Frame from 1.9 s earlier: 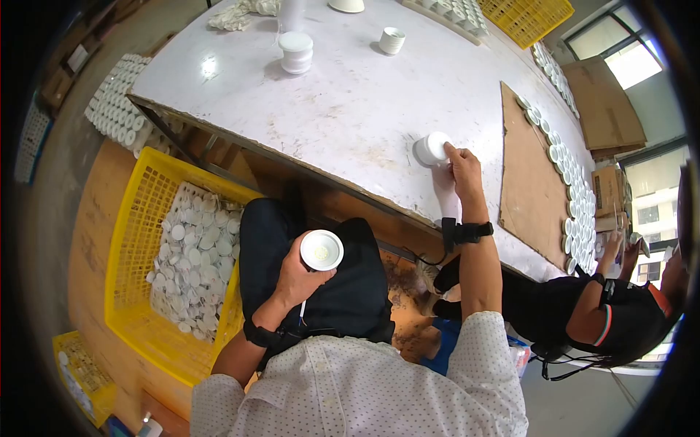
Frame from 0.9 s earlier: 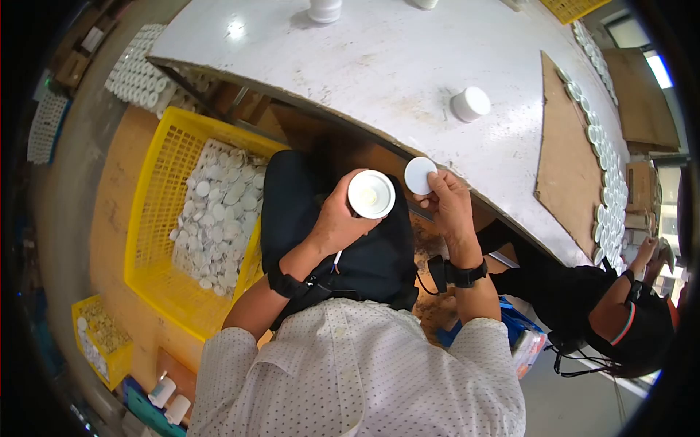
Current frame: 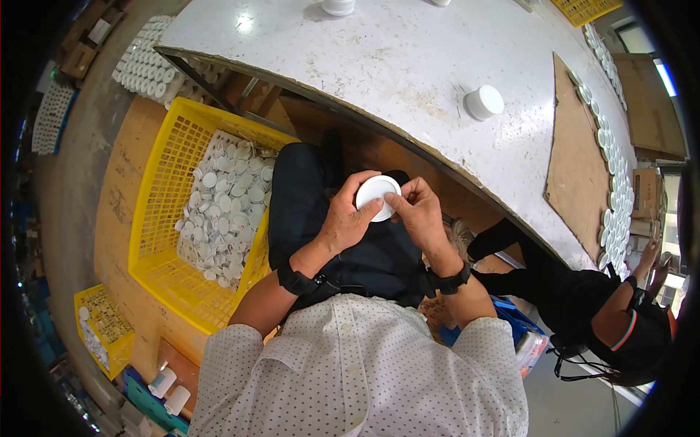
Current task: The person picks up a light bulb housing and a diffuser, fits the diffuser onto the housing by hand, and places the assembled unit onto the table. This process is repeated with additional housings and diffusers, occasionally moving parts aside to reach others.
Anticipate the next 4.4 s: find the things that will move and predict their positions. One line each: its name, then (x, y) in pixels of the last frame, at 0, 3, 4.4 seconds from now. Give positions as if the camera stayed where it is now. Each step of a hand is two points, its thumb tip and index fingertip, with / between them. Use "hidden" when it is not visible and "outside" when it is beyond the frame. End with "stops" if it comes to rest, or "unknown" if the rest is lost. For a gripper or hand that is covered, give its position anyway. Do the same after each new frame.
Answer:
left hand: (383, 201)/(377, 174) (334, 199)/(336, 184) (337, 219)/(344, 208)
right hand: (388, 193)/(400, 194) (556, 163)/(552, 152) (537, 197)/(561, 200)

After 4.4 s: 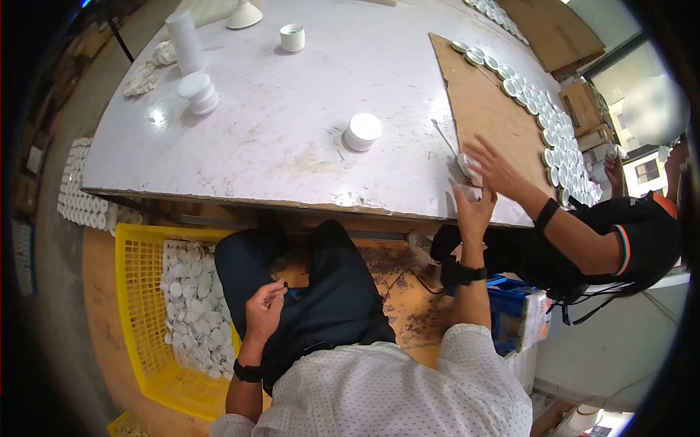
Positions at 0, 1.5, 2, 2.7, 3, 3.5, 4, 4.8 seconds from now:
white bulb housing: (467, 166) (331, 261) (325, 259) (321, 261) (320, 262) (319, 263) (315, 260) (309, 272)
left hand: (280, 295)/(282, 283) (311, 278)/(307, 252) (304, 271)/(304, 257) (303, 268)/(302, 257) (305, 265)/(303, 257) (309, 267)/(303, 254) (315, 291)/(296, 250) (312, 295)/(288, 262)
right hand: (458, 188)/(485, 177) (347, 286)/(334, 239) (319, 264)/(319, 251) (319, 266)/(319, 253) (318, 265)/(320, 254) (317, 265)/(319, 255) (356, 215)/(359, 207) (381, 120)/(386, 130)

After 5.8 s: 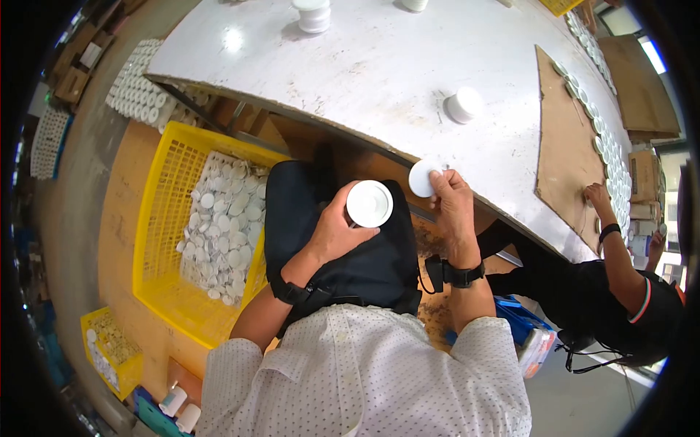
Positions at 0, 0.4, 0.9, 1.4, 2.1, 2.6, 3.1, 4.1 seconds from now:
white bulb housing: (369, 203) (357, 201) (361, 208) (357, 214) (221, 229) hidden hidden hidden
white diffuser disc: (425, 178) (390, 197) (362, 207) (358, 213) (221, 227) hidden hidden hidden
left hand: (375, 230)/(361, 183) (365, 226)/(349, 181) (370, 221)/(358, 188) (356, 218)/(351, 193) (222, 231)/(214, 224) (238, 250)/(234, 246) (298, 204)/(296, 191) (303, 200)/(302, 195)
right hand: (435, 172)/(439, 180) (400, 191)/(400, 204) (370, 201)/(379, 202) (362, 207)/(376, 209) (398, 187)/(402, 184) (417, 171)/(424, 162) (332, 63)/(354, 1) (309, 19)/outside

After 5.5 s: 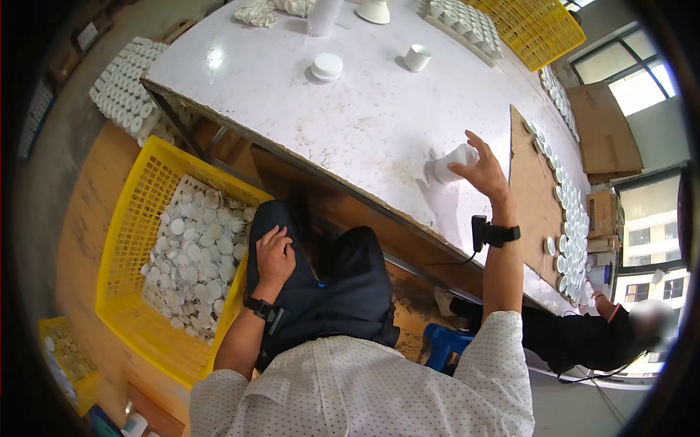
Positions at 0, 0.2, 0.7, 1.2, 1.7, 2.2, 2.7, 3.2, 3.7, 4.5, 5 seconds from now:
short stack of white diffusers: (326, 68) (326, 68) (326, 68) (324, 69) (325, 81) (366, 124) (367, 123) (362, 124) (353, 117) (373, 122) (375, 121)
right hand: (453, 166)/(468, 134) (457, 165)/(465, 142) (398, 138)/(417, 95) (317, 86)/(327, 47) (328, 92)/(324, 71) (369, 135)/(363, 112) (373, 134)/(365, 109) (343, 114)/(338, 94) (337, 110)/(340, 92) (379, 119)/(398, 95) (377, 144)/(406, 102)

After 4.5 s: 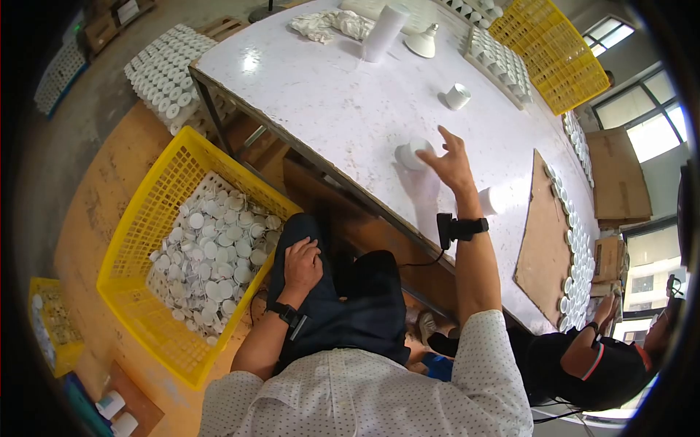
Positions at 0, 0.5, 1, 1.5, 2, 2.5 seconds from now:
stack of white diffusers: (487, 202) (487, 202) (474, 206) (467, 200) (454, 186) (466, 189)
stack of white diffusers: hidden (498, 199) (489, 199) (480, 191) (464, 176) (476, 180)
right hand: (422, 152)/(441, 132) (420, 176)/(450, 141) (468, 221)/(488, 205) (459, 214)/(474, 202) (447, 200)/(461, 190) (460, 190)/(498, 176)

